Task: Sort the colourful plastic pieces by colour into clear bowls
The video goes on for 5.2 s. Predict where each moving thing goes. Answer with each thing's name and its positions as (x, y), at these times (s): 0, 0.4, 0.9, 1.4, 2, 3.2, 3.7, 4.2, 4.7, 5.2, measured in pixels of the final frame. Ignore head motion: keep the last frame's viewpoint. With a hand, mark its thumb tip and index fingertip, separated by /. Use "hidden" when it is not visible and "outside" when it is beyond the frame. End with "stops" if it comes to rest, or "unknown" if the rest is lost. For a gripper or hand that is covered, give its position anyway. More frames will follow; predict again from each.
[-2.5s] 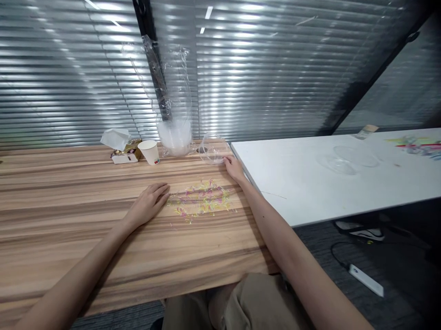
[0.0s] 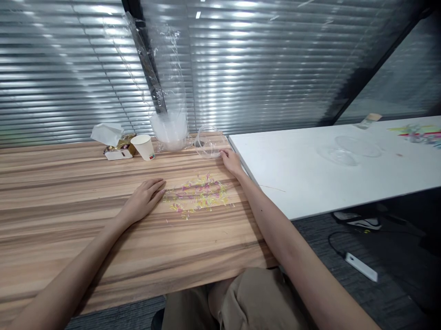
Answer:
left hand: (165, 191)/(166, 182) (164, 191)/(166, 183) (165, 191)/(167, 182) (170, 198)/(174, 184) (180, 211)/(190, 194) stops
right hand: (222, 152)/(218, 151) (227, 150)/(217, 154) (230, 151)/(219, 162) (223, 147)/(216, 154) (224, 151)/(212, 157) (221, 151)/(216, 151) stops

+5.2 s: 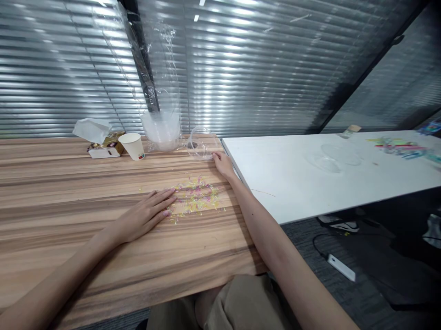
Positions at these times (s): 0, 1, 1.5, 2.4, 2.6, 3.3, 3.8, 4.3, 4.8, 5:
right hand: (214, 153)/(211, 154) (218, 152)/(208, 166) (219, 153)/(209, 166) (222, 148)/(209, 161) (223, 149)/(209, 161) (219, 150)/(208, 160) (216, 152)/(205, 158) (214, 152)/(208, 155) stops

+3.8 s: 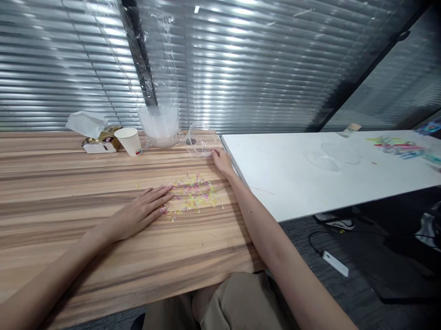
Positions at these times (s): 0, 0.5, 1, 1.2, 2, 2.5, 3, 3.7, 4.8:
right hand: (215, 148)/(203, 155) (213, 148)/(206, 152) (213, 151)/(209, 150) (213, 151)/(208, 150) (213, 148)/(202, 153) (213, 148)/(206, 152) (214, 147)/(203, 155) (217, 147)/(205, 159) (209, 148)/(209, 147)

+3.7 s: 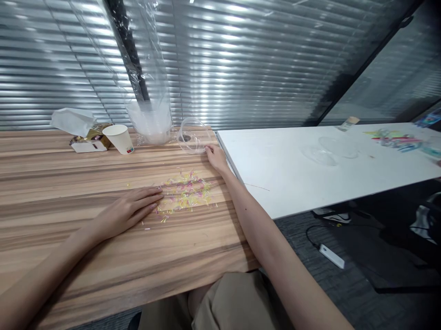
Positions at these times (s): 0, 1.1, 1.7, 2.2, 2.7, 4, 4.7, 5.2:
left hand: (153, 208)/(164, 198) (153, 208)/(164, 196) (155, 207)/(166, 195) (154, 208)/(166, 196) (154, 207)/(166, 195) (171, 230)/(184, 205) (177, 247)/(194, 220) (174, 245)/(191, 215)
right hand: (211, 143)/(200, 156) (203, 145)/(204, 143) (207, 146)/(204, 146) (208, 145)/(202, 147) (207, 147)/(203, 146) (211, 144)/(199, 154) (212, 143)/(201, 153) (211, 145)/(201, 151)

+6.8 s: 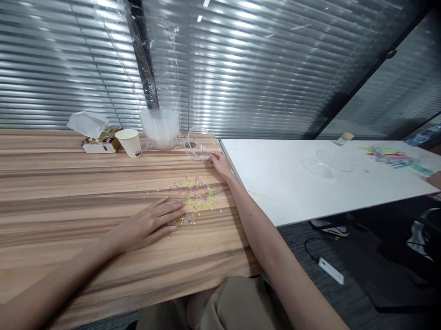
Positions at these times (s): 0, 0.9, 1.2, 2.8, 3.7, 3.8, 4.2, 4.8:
right hand: (219, 152)/(203, 167) (227, 154)/(219, 171) (223, 154)/(217, 170) unknown

